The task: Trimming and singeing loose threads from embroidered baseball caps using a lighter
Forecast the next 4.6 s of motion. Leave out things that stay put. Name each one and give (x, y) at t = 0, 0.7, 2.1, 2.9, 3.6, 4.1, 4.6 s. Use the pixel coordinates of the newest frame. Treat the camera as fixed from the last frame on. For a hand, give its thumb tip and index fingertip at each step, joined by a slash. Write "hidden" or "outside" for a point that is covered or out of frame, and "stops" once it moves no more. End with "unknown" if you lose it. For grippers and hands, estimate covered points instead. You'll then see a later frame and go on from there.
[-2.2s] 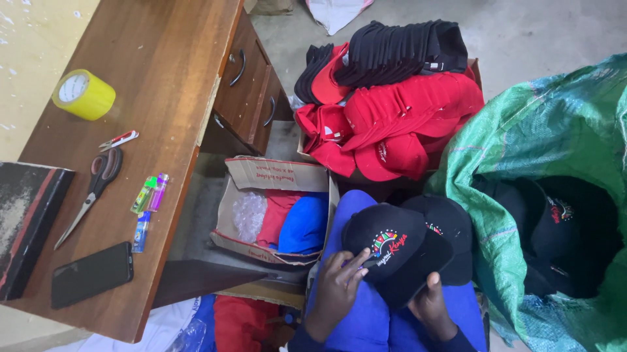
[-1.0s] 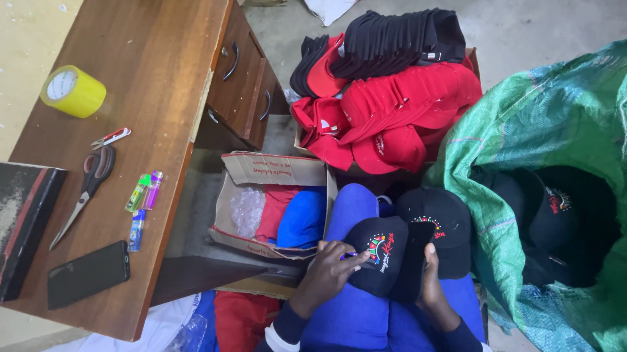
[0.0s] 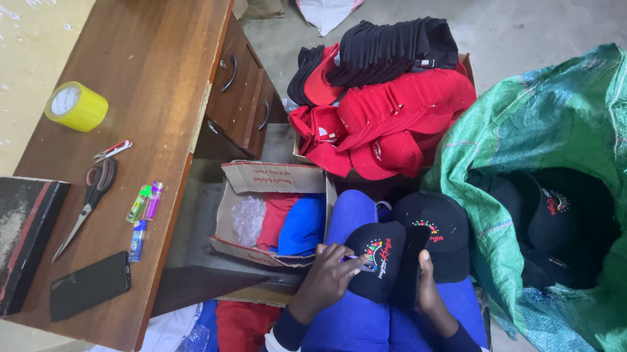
small purple thread snips: (352, 259) (351, 257) (353, 258) (351, 262) (355, 262) (355, 264) (367, 279)
left hand: (355, 271)/(367, 260) (355, 272)/(368, 261) (361, 268)/(372, 262) (357, 272)/(366, 263) (365, 274)/(372, 257) (363, 271)/(371, 259) (374, 296)/(379, 287)
right hand: (427, 255)/(407, 245) (428, 256)/(405, 246) (424, 258)/(403, 248) (423, 260)/(406, 249) (416, 262)/(397, 246) (409, 269)/(394, 248) (411, 297)/(399, 262)

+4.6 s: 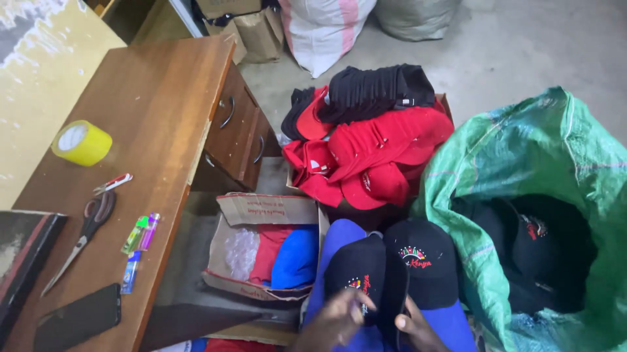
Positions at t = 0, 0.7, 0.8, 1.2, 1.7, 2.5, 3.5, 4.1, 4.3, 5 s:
black embroidered baseball cap: (365, 280) (484, 218) (511, 241) (514, 248) stops
black embroidered baseball cap: (421, 260) (421, 260) (421, 260) (415, 278) (394, 264) (387, 261) (358, 274) stops
small purple thread snips: (353, 304) (376, 286) (393, 297) (390, 305) (385, 317) hidden (329, 288) (328, 286) (327, 285) (331, 289)
left hand: (360, 321)/(365, 312) (382, 293)/(384, 273) (404, 303)/(401, 270) (379, 270)/(375, 275) (400, 317)/(397, 298) (331, 265)/(336, 260) (335, 295)/(337, 273) stops
right hand: (398, 322)/(386, 287) (499, 273)/(492, 264) (504, 268)/(494, 253) (463, 272)/(450, 278) (410, 298)/(394, 289) (416, 298)/(400, 270) (388, 302)/(375, 276) (388, 303)/(376, 278) (388, 304)/(377, 279) (386, 308)/(374, 280)

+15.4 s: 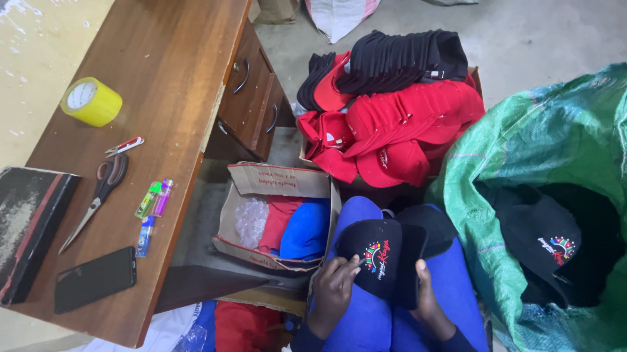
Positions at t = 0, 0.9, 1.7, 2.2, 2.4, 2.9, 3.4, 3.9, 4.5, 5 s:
small purple thread snips: (357, 266) (358, 269) (355, 272) (365, 277) (367, 276) (367, 271) (350, 261) (351, 259) stops
left hand: (356, 270)/(358, 257) (360, 275)/(363, 258) (358, 275)/(362, 260) (370, 278)/(366, 263) (374, 278)/(370, 263) (372, 277)/(368, 260) (357, 272)/(363, 257) (357, 271)/(364, 256) (356, 270)/(364, 255) (360, 264)/(368, 258)
right hand: (420, 264)/(397, 252) (418, 264)/(394, 255) (420, 266)/(400, 257) (411, 278)/(399, 256) (410, 280)/(401, 256) (414, 280)/(399, 261) (416, 248)/(390, 242) (418, 246)/(392, 240) stops

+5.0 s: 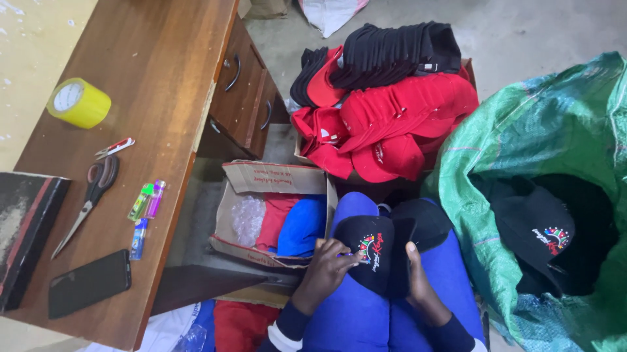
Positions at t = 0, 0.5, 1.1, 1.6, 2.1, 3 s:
small purple thread snips: (348, 255) (348, 259) (346, 262) (347, 262) (346, 261) (347, 268)
left hand: (355, 264)/(363, 258) (355, 266)/(363, 258) (354, 272)/(359, 257) (354, 272)/(361, 260) (355, 270)/(361, 259) (357, 279)/(360, 260)
right hand: (411, 247)/(390, 238) (410, 251)/(386, 243) (417, 244)/(388, 238) (417, 245)/(390, 240) (417, 247)/(389, 241) (397, 266)/(381, 252)

